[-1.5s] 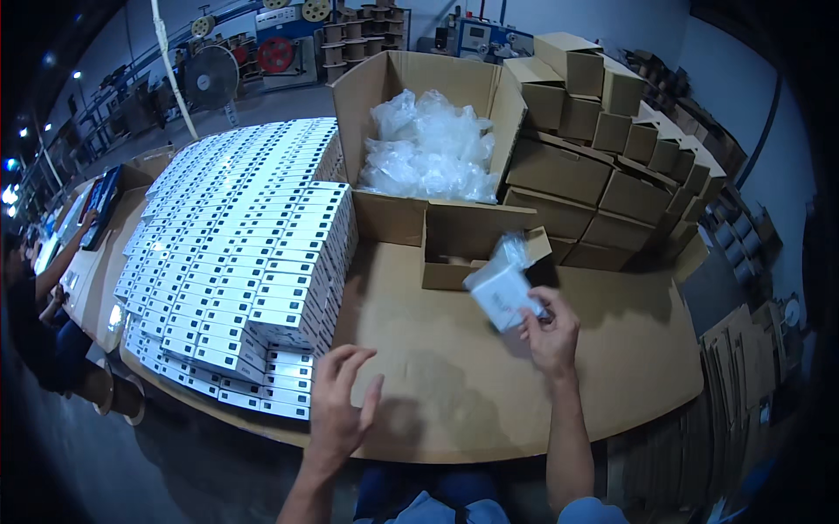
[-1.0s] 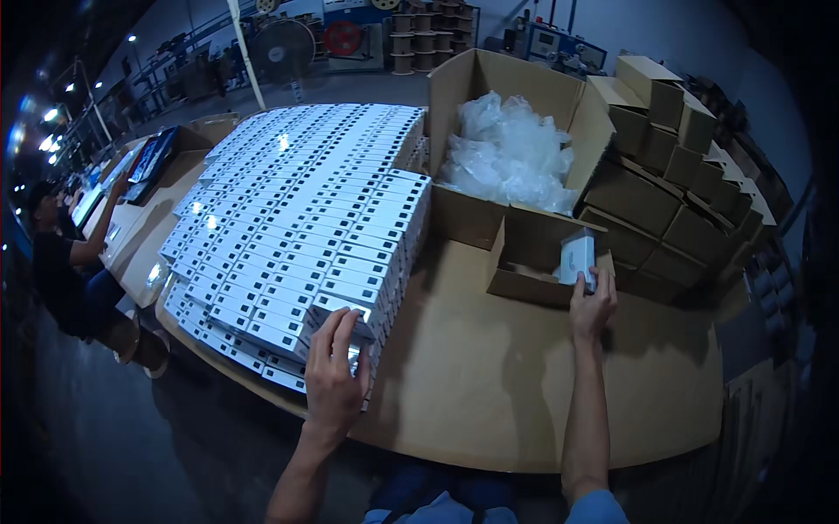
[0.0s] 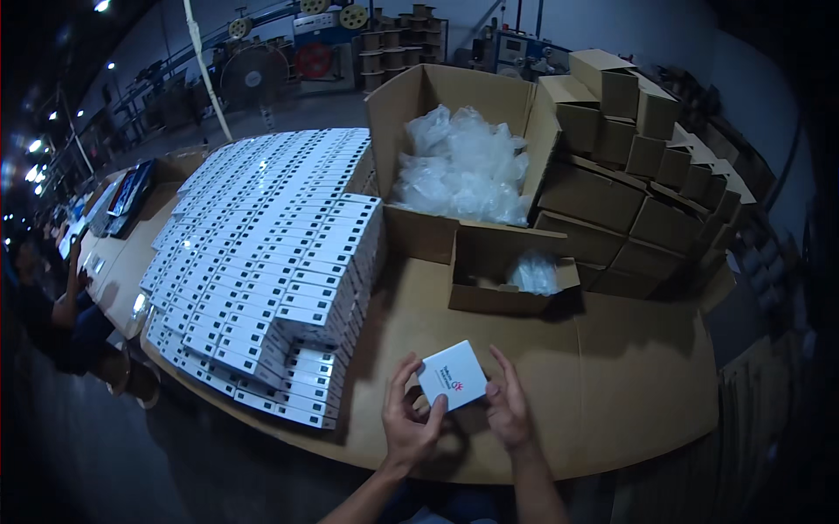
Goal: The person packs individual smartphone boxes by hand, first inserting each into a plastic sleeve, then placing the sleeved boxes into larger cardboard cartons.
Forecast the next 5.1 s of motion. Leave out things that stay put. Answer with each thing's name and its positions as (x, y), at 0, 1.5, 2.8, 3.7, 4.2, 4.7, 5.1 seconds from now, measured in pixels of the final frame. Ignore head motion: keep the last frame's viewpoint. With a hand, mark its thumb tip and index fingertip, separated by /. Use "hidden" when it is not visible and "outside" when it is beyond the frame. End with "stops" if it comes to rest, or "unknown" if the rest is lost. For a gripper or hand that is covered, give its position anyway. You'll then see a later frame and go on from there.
white phone box: (452, 376) (529, 337) (502, 394) (486, 416) (487, 418) (487, 422) (498, 405)
clear plastic sleeve: hidden (418, 112) (444, 412) (453, 446) (461, 442) (443, 430) (449, 423)
left hand: (444, 397)/(421, 365) (409, 112)/(405, 108) (445, 416)/(440, 412) (447, 440)/(455, 429) (469, 438)/(459, 417) (416, 399)/(405, 363) (453, 438)/(439, 402)
right hand: (491, 378)/(496, 347) (519, 375)/(515, 345) (494, 418)/(482, 407) (477, 447)/(481, 438) (474, 441)/(479, 433) (469, 451)/(477, 441) (491, 436)/(487, 421)

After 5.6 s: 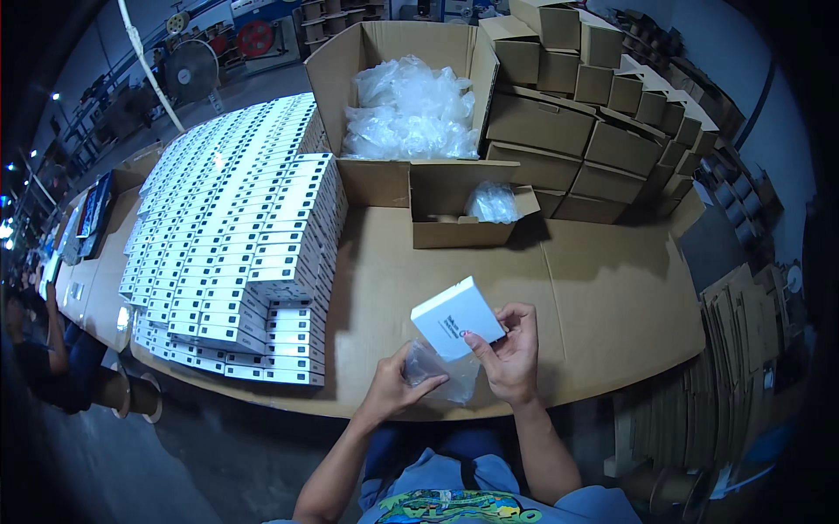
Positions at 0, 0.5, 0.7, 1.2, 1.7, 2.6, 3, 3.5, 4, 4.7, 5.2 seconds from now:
white phone box: (458, 320) (456, 341) (442, 339) (441, 333) (438, 343) (440, 347) (442, 348) (441, 348) (496, 243) (486, 198) (484, 207)
clear plastic sleeve: (442, 371) (444, 374) (435, 370) (438, 354) (438, 345) (440, 344) (440, 346) (440, 348) (495, 240) (484, 194) (483, 204)
white phone box: hidden hidden hidden hidden hidden hidden hidden hidden hidden (279, 291) (291, 308)
left hand: (444, 379)/(434, 352) (443, 373)/(436, 347) (417, 349)/(428, 344) (400, 336)/(409, 319) (393, 334)/(406, 311) (406, 337)/(415, 341) (405, 334)/(419, 335) (433, 355)/(431, 339) (314, 328)/(295, 296) (301, 317)/(279, 279) (299, 335)/(293, 311)
right hand: (472, 336)/(501, 313) (472, 337)/(484, 321) (467, 336)/(477, 313) (470, 343)/(473, 337) (474, 345)/(478, 332) (467, 346)/(459, 337) (455, 364)/(452, 340) (461, 357)/(463, 336) (510, 251)/(518, 243) (496, 213)/(500, 201) (490, 218)/(493, 212)

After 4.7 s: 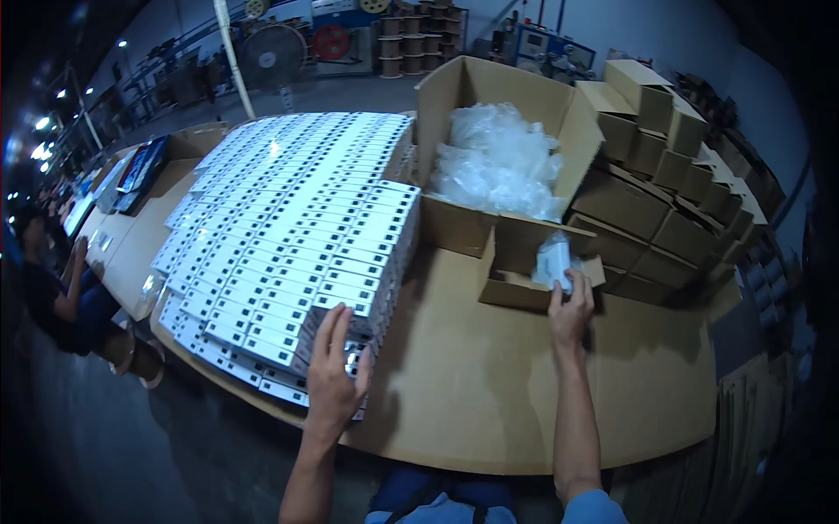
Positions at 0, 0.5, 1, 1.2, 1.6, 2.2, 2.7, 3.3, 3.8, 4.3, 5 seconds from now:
white phone box: (341, 322) (352, 343) (467, 368) (509, 372) (555, 363) (549, 340) (504, 364) (530, 381) (517, 379) (519, 386) (515, 405)
clear plastic sleeve: hidden hidden hidden hidden hidden (462, 178) (477, 400) (479, 393) (482, 410) (494, 420) (482, 403)
left hand: (358, 352)/(345, 311) (353, 371)/(355, 348) (453, 394)/(435, 360) (479, 374)/(467, 351) (482, 135)/(471, 115) (454, 172)/(457, 162) (470, 376)/(469, 375) (478, 399)/(476, 395) (464, 395)/(462, 397) (492, 407)/(493, 399) (461, 393)/(452, 348)
right hand: (561, 282)/(568, 271) (551, 284)/(556, 279) (508, 371)/(510, 339) (516, 384)/(533, 351) (539, 389)/(544, 365) (530, 370)/(543, 340) (496, 382)/(495, 382) (519, 403)/(512, 382) (507, 396)/(500, 396) (500, 404)/(505, 399) (499, 421)/(498, 412)

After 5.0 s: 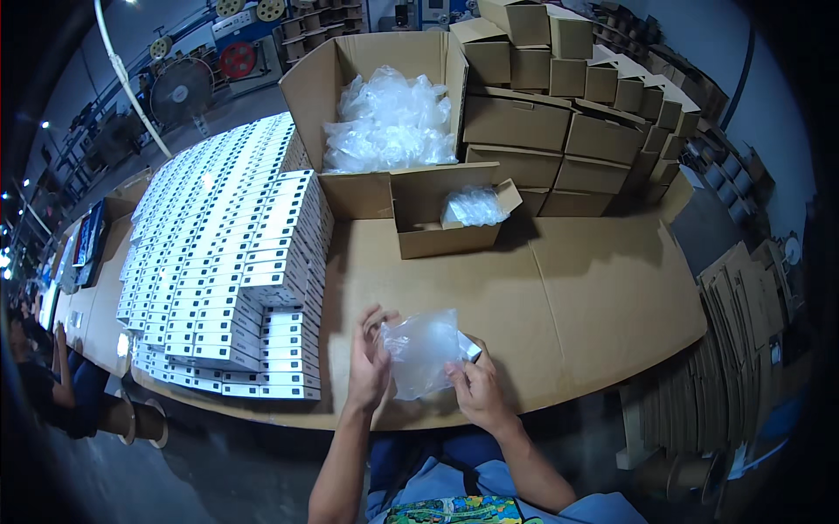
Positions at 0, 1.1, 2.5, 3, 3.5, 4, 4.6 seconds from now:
white phone box: (460, 348) (439, 324) (414, 340) (416, 344) (417, 362) (417, 346) (426, 355)
clear plastic sleeve: (422, 354) (425, 378) (416, 383) (414, 385) (416, 365) (413, 346) (421, 357)
left hand: (388, 346)/(378, 306) (428, 381)/(421, 363) (390, 346)/(411, 347) (379, 343)/(403, 342) (377, 344)/(392, 317) (361, 330)/(387, 309) (408, 355)/(411, 349)
right hand: (448, 368)/(447, 360) (461, 335)/(481, 311) (458, 366)/(452, 344) (447, 358)/(451, 349) (457, 359)/(459, 349) (432, 364)/(434, 335) (445, 364)/(443, 346)

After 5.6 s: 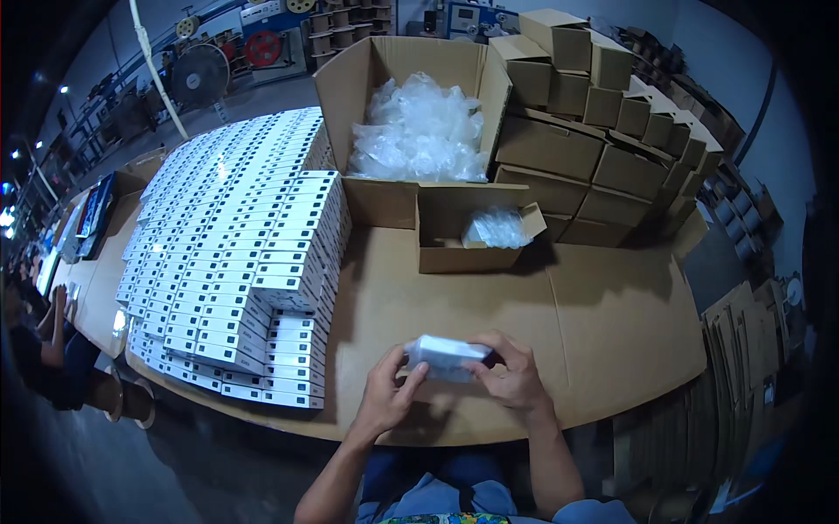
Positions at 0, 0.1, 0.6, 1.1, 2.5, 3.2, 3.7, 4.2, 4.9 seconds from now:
white phone box: (450, 356) (469, 308) (471, 221) (481, 224) (478, 230) stops
clear plastic sleeve: (446, 359) (466, 307) (468, 219) (478, 222) (477, 229) stops
white phone box: hidden hidden (283, 300) (290, 315) (484, 307) (499, 276) (525, 165) (460, 316) (466, 343)
clear plastic sleeve: hidden hidden hidden hidden hidden (388, 83) (400, 95) (437, 336) (447, 375)
left hand: (426, 372)/(424, 350) (405, 363)/(397, 333) (312, 328)/(288, 284) (301, 338)/(294, 313) (417, 146)/(409, 142) (389, 81)/(381, 81) (402, 89)/(401, 86) (391, 263)/(397, 266) (393, 372)/(389, 361)
right hand: (469, 361)/(473, 341) (493, 325)/(499, 313) (487, 244)/(494, 226) (490, 239)/(500, 223) (490, 330)/(483, 322) (506, 302)/(496, 291) (498, 210)/(515, 185) (466, 336)/(459, 345) (462, 368)/(464, 366)

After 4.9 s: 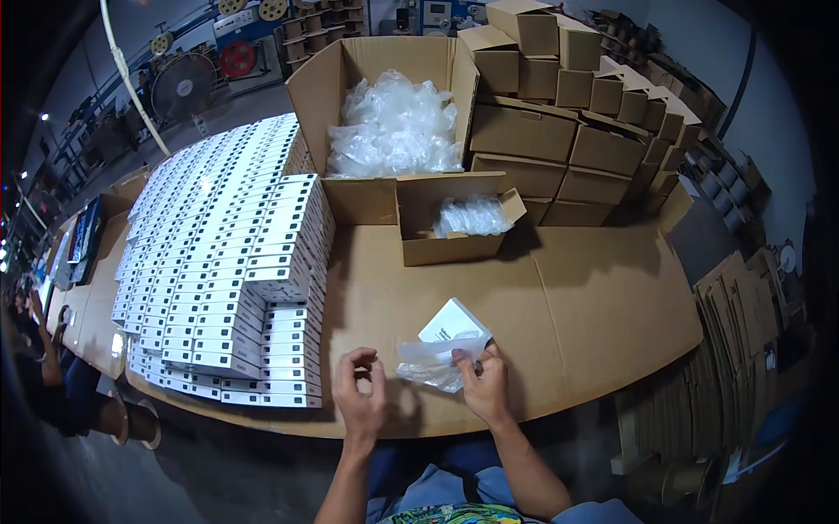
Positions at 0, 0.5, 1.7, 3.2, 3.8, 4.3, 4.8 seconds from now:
white phone box: (455, 330) (455, 335) (468, 342) (426, 350) (430, 360) stops
clear plastic sleeve: (439, 363) (449, 367) (427, 366) (427, 381) (429, 363) (429, 359) (427, 356)
left hand: (385, 364)/(380, 354) (444, 364)/(450, 339) (438, 391)/(407, 343) (401, 362)/(416, 359) (390, 356)/(392, 317) (386, 353)/(386, 317) (422, 366)/(413, 336)
right hand: (453, 354)/(455, 353) (450, 362)/(456, 357) (458, 370)/(464, 371) (458, 350)/(458, 334) (467, 353)/(465, 348) (467, 355)/(466, 348) (446, 369)/(446, 347)

